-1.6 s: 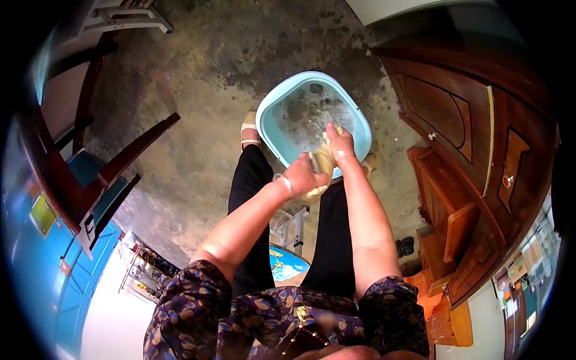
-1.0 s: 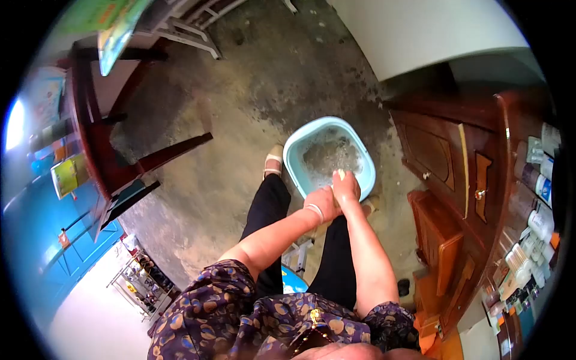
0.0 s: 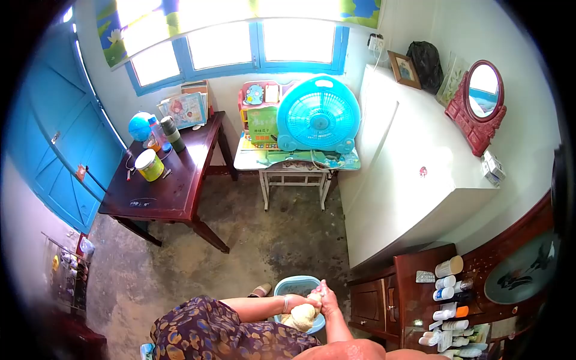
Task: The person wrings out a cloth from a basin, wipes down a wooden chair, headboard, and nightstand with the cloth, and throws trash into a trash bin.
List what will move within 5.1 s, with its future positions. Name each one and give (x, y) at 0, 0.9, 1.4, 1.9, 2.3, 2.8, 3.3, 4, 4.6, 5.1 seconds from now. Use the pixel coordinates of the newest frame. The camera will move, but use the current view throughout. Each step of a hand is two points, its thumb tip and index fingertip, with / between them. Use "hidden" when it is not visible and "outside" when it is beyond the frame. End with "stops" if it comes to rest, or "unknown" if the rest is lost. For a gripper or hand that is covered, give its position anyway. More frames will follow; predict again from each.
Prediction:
yellow cloth: (303, 313) (301, 306) (300, 302) (330, 281) (329, 298) (322, 344) (312, 337) (306, 337) (344, 346) outside
left hand: (320, 304)/(320, 311) (317, 314)/(321, 310) (314, 281)/(317, 282) (326, 259)/(331, 263) (334, 315)/(343, 301) (316, 339)/(324, 338) (315, 338)/(323, 337) (312, 329)/(318, 338) (362, 332)/(356, 337) outside
right hand: (324, 280)/(317, 289) (303, 289)/(305, 292) (297, 279)/(314, 265) (328, 293)/(355, 288) (339, 290)/(329, 287) (309, 286)/(309, 298) (299, 286)/(300, 292) (338, 304)/(335, 305) outside outside

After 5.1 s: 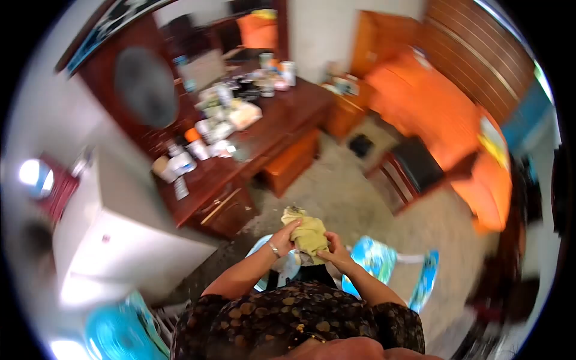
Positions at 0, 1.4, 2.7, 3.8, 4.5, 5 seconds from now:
yellow cloth: (308, 234) outside (495, 341) (512, 326) (503, 337) (496, 335)
left hand: (300, 220)/(310, 222) (443, 356)/(437, 358) (498, 335)/(496, 336) (513, 324)/(508, 328) (507, 333)/(503, 337) (499, 330)/(495, 331)
right hand: (318, 252)/(324, 234) outside (494, 349)/(490, 346) (517, 327)/(515, 327) (502, 342)/(501, 335) (496, 338)/(494, 335)

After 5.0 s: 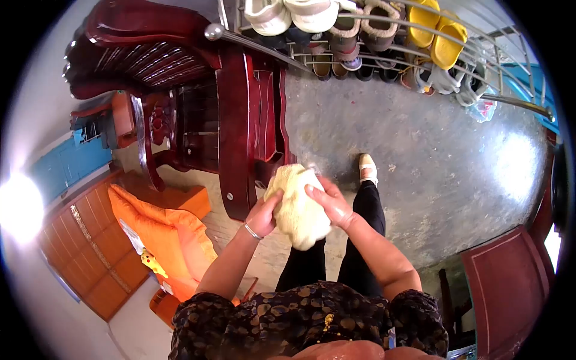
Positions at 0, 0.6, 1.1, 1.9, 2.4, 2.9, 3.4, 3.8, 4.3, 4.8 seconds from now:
yellow cloth: (300, 205) (289, 140) (266, 69) (285, 103) (268, 80) (284, 145) (277, 157) (274, 71) (281, 148) (277, 100)
left hand: (274, 188)/(288, 183) (237, 86)/(211, 77) (239, 81)/(214, 79) unknown
right hand: (307, 189)/(302, 176) (295, 140)/(299, 128) (258, 81)/(247, 74) (283, 105)/(281, 98) (266, 94)/(265, 76) (281, 130)/(279, 125) (276, 165)/(270, 154) (274, 68)/(276, 55) (280, 160)/(277, 150) (276, 108)/(276, 93)

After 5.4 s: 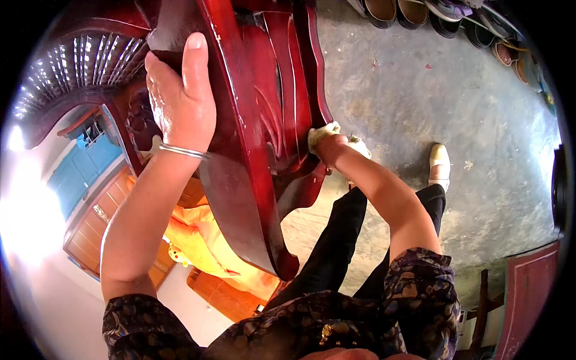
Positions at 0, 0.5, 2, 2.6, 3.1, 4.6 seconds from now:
yellow cloth: (329, 139) (330, 172) (329, 176) (301, 199) (320, 165) (351, 199)
left hand: (196, 37)/(152, 50) (191, 43)/(159, 48) (193, 43)/(156, 51) (193, 39)/(157, 49) (189, 40)/(180, 50) (207, 54)/(160, 40)
right hand: (328, 158)/(320, 142) (312, 167)/(308, 162) (309, 171)/(307, 162) (287, 211)/(268, 200) (316, 167)/(310, 156) (343, 185)/(341, 164)

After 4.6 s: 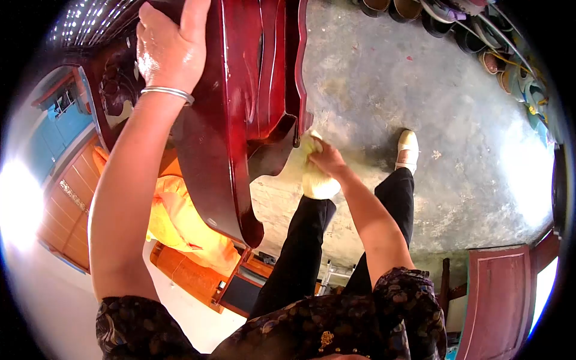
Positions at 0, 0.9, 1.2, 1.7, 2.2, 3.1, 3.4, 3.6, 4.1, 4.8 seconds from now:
yellow cloth: (318, 171) (320, 154) (315, 114) (296, 138) (340, 186) (139, 116) (191, 232) (226, 244) (187, 152) (217, 145)
left hand: (203, 10)/outside outside/(154, 11) outside outside/(156, 12) outside/(141, 11) (217, 234)/(186, 200) (214, 259)/(197, 244) (229, 239)/(238, 229) (240, 239)/(248, 233) (248, 232)/(253, 227)
right hand: (311, 156)/(311, 136) (306, 138)/(310, 123) (297, 121)/(291, 104) (278, 121)/(284, 118) (324, 173)/(328, 161) (143, 116)/(124, 102) (215, 249)/(191, 235) (235, 262)/(220, 251) (185, 153)/(173, 146) (212, 144)/(211, 140)

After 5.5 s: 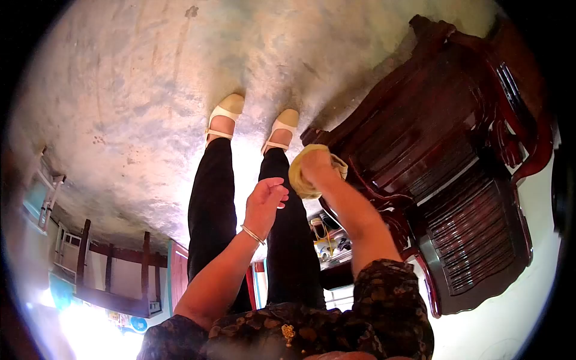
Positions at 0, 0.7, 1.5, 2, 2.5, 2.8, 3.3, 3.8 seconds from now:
yellow cloth: (313, 171) (443, 41) (414, 244) (502, 346) hidden hidden hidden hidden
left hand: (281, 186)/(282, 181) (301, 183)/(302, 179) (287, 269)/(287, 240) unknown
right hand: (308, 166)/(311, 165) (437, 64)/(437, 49) (410, 290)/(400, 268) unknown

